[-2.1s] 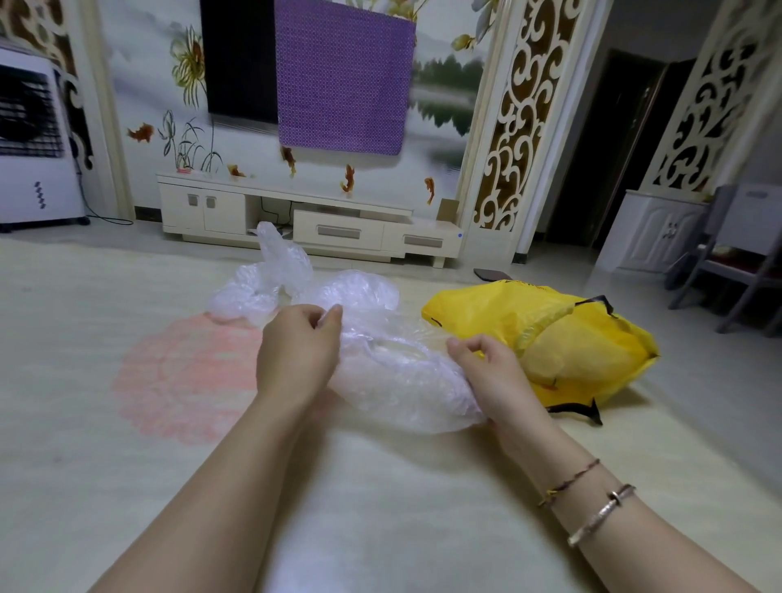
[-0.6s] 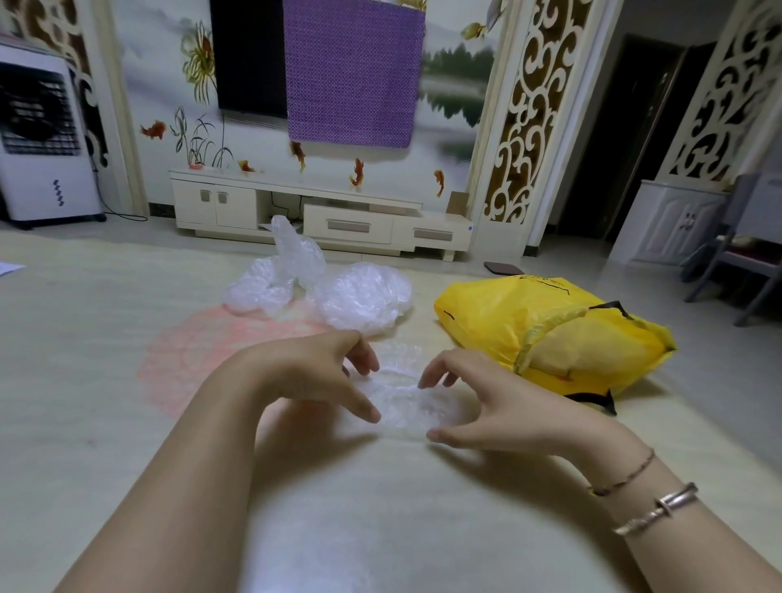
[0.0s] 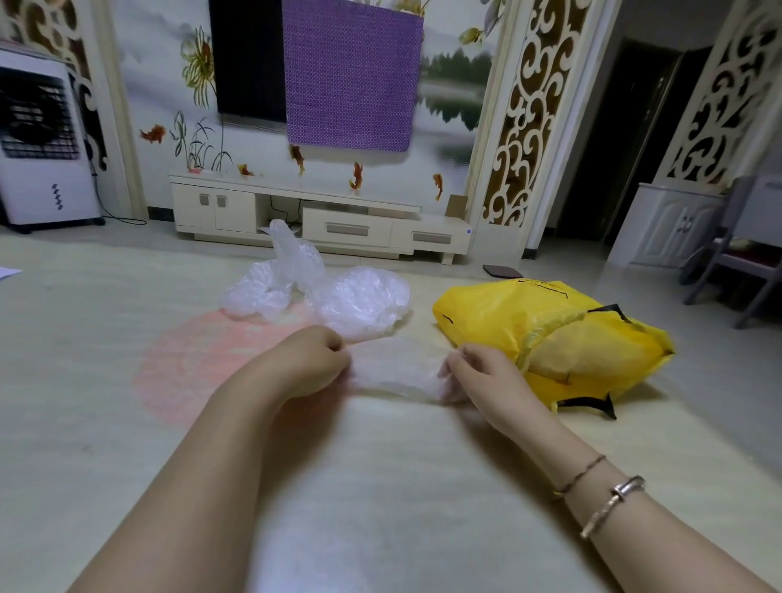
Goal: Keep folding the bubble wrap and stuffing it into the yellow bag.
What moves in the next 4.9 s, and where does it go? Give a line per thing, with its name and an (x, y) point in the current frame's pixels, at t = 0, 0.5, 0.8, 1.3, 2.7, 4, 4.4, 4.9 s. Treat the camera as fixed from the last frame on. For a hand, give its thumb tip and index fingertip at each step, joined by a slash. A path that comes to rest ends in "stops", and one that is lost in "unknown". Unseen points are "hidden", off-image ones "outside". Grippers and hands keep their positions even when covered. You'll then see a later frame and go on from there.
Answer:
clear crinkled plastic wrap: (396, 370) (392, 378) (398, 377) (398, 346) (407, 377) (407, 380) (431, 379) (550, 376)
left hand: (346, 355)/(343, 371) (325, 359)/(322, 351) (381, 317)/(373, 319) (404, 332)/(405, 318) (404, 372)/(385, 363) (382, 388)/(386, 380) (400, 348)/(404, 348) (508, 371)/(512, 376)
right hand: (450, 358)/(441, 377) (438, 364)/(449, 359) (432, 369)/(442, 372) (476, 306)/(464, 303) (427, 373)/(442, 351) (415, 369)/(422, 349) (444, 379)/(445, 376) (555, 384)/(556, 366)

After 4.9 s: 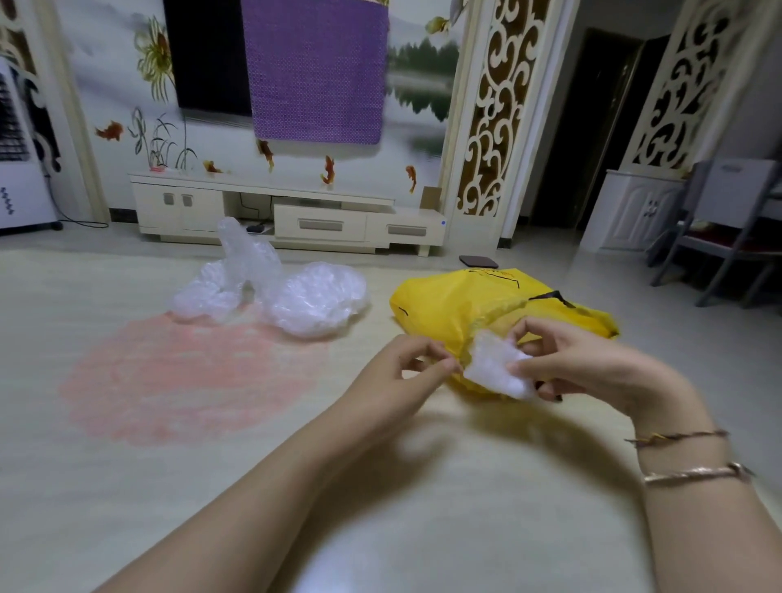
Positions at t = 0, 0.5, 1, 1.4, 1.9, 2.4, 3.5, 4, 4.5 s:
clear crinkled plastic wrap: hidden hidden hidden hidden (313, 295) (309, 292) (361, 310) (386, 366) (326, 352)
left hand: (452, 361)/(458, 366) (465, 355)/(477, 336) (471, 359)/(478, 338) (419, 337)/(437, 338) (272, 314)/(294, 296) (296, 300)/(294, 282) (302, 310)/(308, 306) (361, 320)/(377, 337) (271, 272)/(264, 279)
right hand: (503, 372)/(503, 354) (474, 327)/(469, 310) (494, 345)/(473, 342) (514, 327)/(487, 343) (371, 315)/(346, 304) (343, 301)/(320, 292) (434, 277)/(426, 282) (387, 284)/(389, 299) (363, 334)/(365, 338)

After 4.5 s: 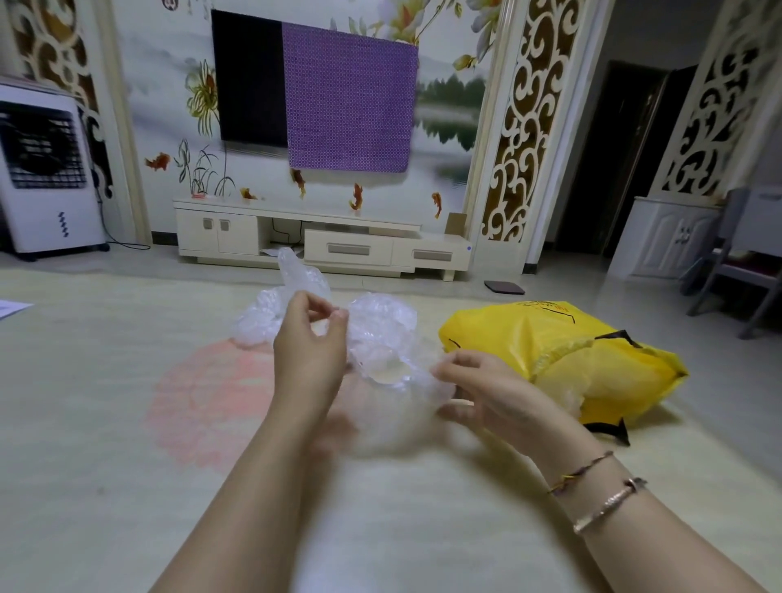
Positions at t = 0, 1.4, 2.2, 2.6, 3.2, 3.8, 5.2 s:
clear crinkled plastic wrap: (391, 385) (392, 395) (386, 403) (390, 401) (384, 366) (396, 401) (398, 393)
left hand: (340, 306)/(334, 312) (395, 424)/(359, 390) (321, 397)/(318, 390) (380, 341)/(366, 341) (380, 352)/(379, 341) (377, 379)/(356, 349) (394, 394)/(373, 408)
right hand: (426, 367)/(427, 371) (425, 392)/(423, 390) (431, 384)/(445, 387) (433, 394)/(442, 394) (454, 333)/(465, 323) (425, 421)/(411, 410) (419, 423)/(395, 387)

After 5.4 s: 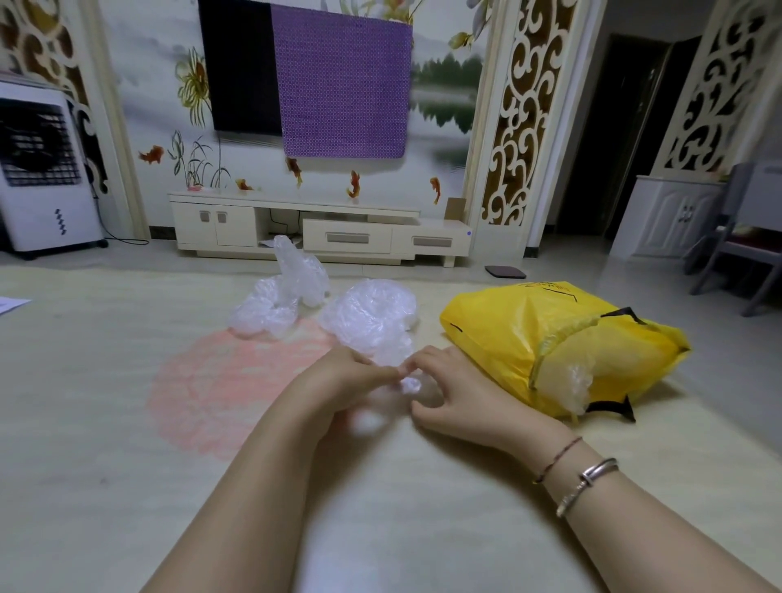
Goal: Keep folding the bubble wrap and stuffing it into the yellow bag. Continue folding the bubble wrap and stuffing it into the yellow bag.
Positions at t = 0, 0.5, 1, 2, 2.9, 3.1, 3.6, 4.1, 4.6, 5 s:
clear crinkled plastic wrap: (403, 377) (409, 379) (414, 388) (602, 372) hidden hidden hidden hidden hidden hidden
clear crinkled plastic wrap: hidden hidden hidden hidden hidden hidden (369, 313) (408, 309) (435, 355) (455, 334)
left hand: (411, 368)/(388, 384) (399, 380)/(397, 359) (388, 378)/(395, 378) (562, 388)/(562, 384) (506, 363)/(519, 362) (427, 334)/(440, 332) (329, 336)/(339, 333) (401, 317)/(394, 303) (438, 342)/(439, 345) (400, 306)/(390, 311)
right hand: (413, 400)/(396, 378) (417, 379)/(423, 365) (420, 376)/(425, 354) (622, 386)/(605, 370) (649, 393)/(594, 374) (552, 364)/(508, 362) (386, 339)/(375, 329) (447, 321)/(415, 312) (440, 332)/(437, 341) (517, 301)/(512, 305)

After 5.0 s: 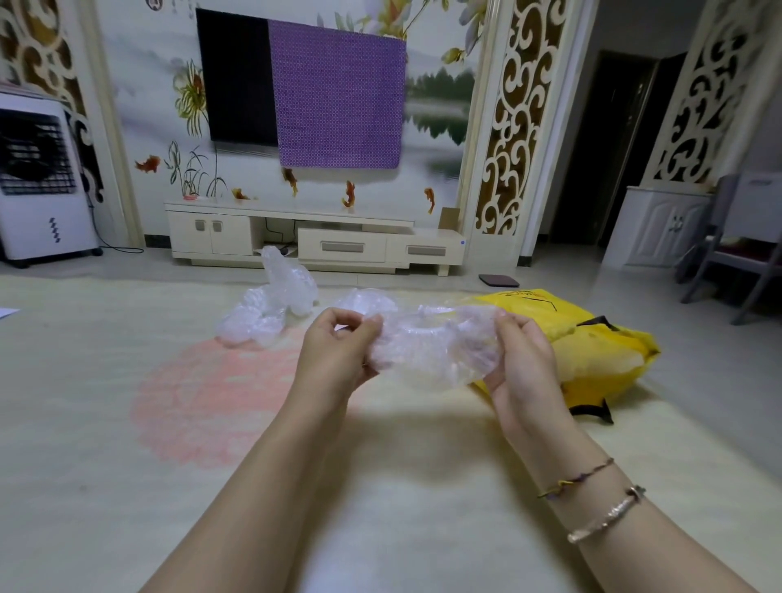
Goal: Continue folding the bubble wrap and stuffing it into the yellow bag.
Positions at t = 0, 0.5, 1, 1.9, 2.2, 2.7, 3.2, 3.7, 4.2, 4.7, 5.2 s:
clear crinkled plastic wrap: (434, 345) (429, 405) (404, 380) (406, 407) (408, 409) (397, 387) (388, 400) (393, 401) (393, 411) (376, 389) (376, 384)
left hand: (380, 317)/(369, 323) (412, 346)/(425, 360) (339, 307)/(340, 316) (389, 416)/(376, 366) (394, 393)/(386, 361) (363, 393)/(363, 391) (341, 397)/(325, 413) (371, 381)/(362, 352) (419, 393)/(420, 387) (358, 366)/(343, 343) (349, 367)/(333, 332)
right hand: (494, 312)/(489, 316) (441, 325)/(442, 323) (433, 351)/(432, 361) (449, 400)/(433, 393) (444, 437)/(417, 387) (438, 378)/(435, 396) (429, 376)/(439, 384) (423, 376)/(432, 381) (425, 347)/(428, 351) (393, 420)/(383, 350) (417, 405)/(402, 396)

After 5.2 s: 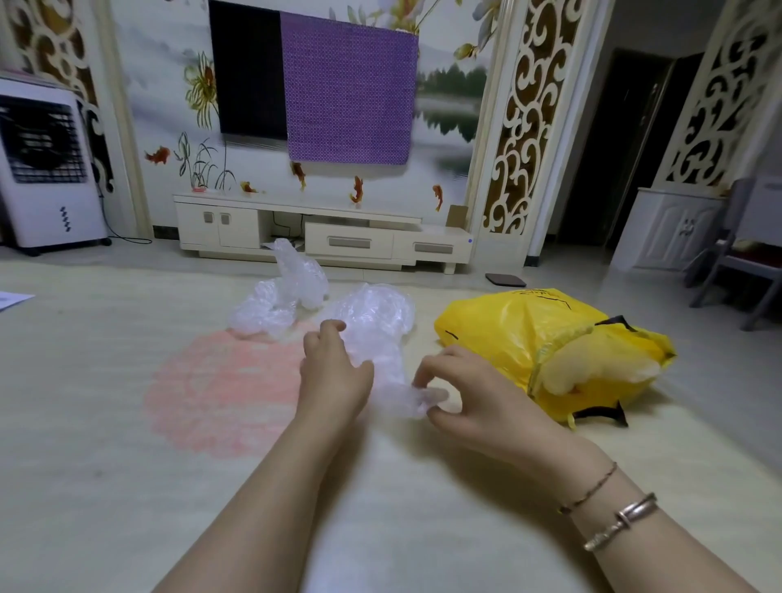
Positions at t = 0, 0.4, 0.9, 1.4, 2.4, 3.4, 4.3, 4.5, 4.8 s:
clear crinkled plastic wrap: (389, 379) (407, 397) (407, 392) (409, 392) (392, 399) (599, 367) (570, 363) (579, 364) hidden
left hand: (360, 361)/(345, 325) (402, 369)/(405, 384) (395, 395)/(385, 370) (401, 376)/(382, 356) (360, 399)/(363, 402) (524, 384)/(545, 385) (520, 372)/(539, 368) (463, 359)/(480, 359) (385, 342)/(405, 337)
right hand: (431, 401)/(416, 391) (413, 399)/(419, 405) (419, 390)/(432, 372) (420, 412)/(405, 395) (398, 382)/(413, 373) (625, 414)/(605, 365) (610, 408)/(574, 345) (634, 415)/(577, 381) (507, 360)/(464, 356)

